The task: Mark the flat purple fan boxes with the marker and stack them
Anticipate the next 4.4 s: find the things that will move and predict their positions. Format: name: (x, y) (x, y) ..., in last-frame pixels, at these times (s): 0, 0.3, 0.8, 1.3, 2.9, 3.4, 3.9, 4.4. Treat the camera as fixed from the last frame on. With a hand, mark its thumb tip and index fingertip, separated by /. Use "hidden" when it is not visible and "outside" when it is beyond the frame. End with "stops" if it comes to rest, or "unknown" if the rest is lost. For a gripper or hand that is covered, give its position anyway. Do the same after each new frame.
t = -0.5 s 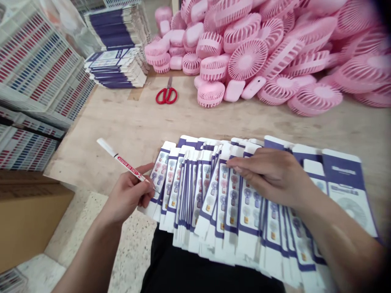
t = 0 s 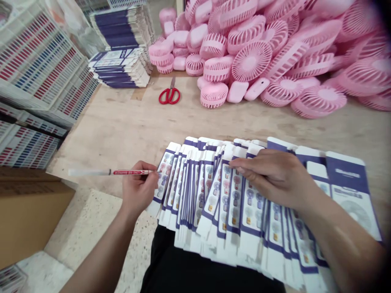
white marker with red label: (122, 172) (128, 179) (134, 166) (182, 113) (190, 103) stops
bundle of flat purple fan boxes: (257, 209) (257, 209) (257, 209) (257, 209) (326, 207) (314, 199) outside (348, 163)
white marker cap: (81, 173) (90, 187) (115, 148) (196, 106) (208, 103) stops
left hand: (156, 174)/(155, 173) (158, 175)/(158, 175) (160, 186)/(163, 170) (165, 130)/(165, 129) (331, 189)/(285, 136) (341, 190)/(290, 160) (317, 193)/(284, 151) (272, 173)/(231, 117)
right hand: (240, 169)/(228, 168) (240, 169)/(228, 167) (242, 168)/(227, 168) (241, 167)/(224, 167) outside/(373, 188) (365, 215)/(344, 219) unknown

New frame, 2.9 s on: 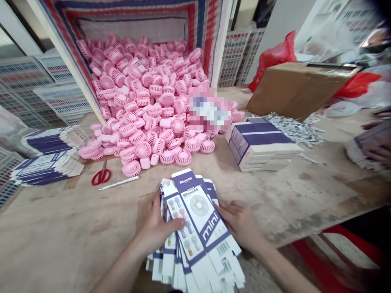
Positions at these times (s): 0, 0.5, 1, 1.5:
bundle of flat purple fan boxes: (192, 230) (190, 226) (156, 206) (153, 212)
left hand: (182, 219)/(168, 191) (178, 220)/(173, 206) (142, 234)/(155, 207) (131, 230)/(122, 199)
right hand: (224, 209)/(213, 204) (217, 222)/(217, 230) (197, 196)/(178, 186) (178, 182)/(168, 179)

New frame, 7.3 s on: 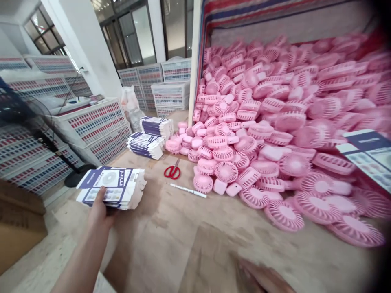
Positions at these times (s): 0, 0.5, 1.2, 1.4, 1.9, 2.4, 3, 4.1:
white marker with red label: (188, 190) (188, 190) (232, 267) (221, 264) (214, 270) (227, 273) outside (251, 290)
stack of flat purple fan boxes: (112, 186) (150, 196) stops
white marker cap: (200, 195) (200, 195) (253, 284) outside outside outside outside outside
left hand: (109, 189)/(111, 188) (179, 228)/(180, 215) (241, 276)/(238, 283) outside outside (238, 266)/(239, 262) (242, 273)/(241, 279) (233, 261)/(237, 270)

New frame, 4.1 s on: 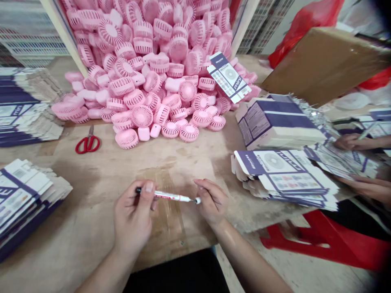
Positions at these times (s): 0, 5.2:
white marker with red label: (166, 195) (68, 142)
white marker cap: (198, 200) (69, 147)

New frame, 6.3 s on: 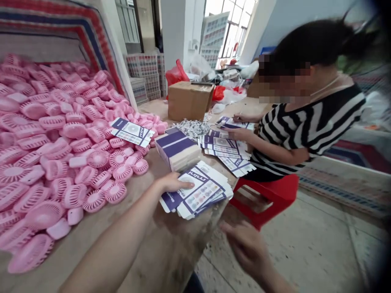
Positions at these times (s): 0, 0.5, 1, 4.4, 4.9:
bundle of flat purple fan boxes: (197, 190) (200, 195) (194, 213) hidden hidden
left hand: (194, 185)/(188, 183) (206, 186)/(200, 185) (202, 207)/(192, 187) outside unknown
right hand: (227, 234)/(216, 230) (216, 206)/(210, 202) (223, 225)/(213, 220) outside (228, 277)/(225, 269)

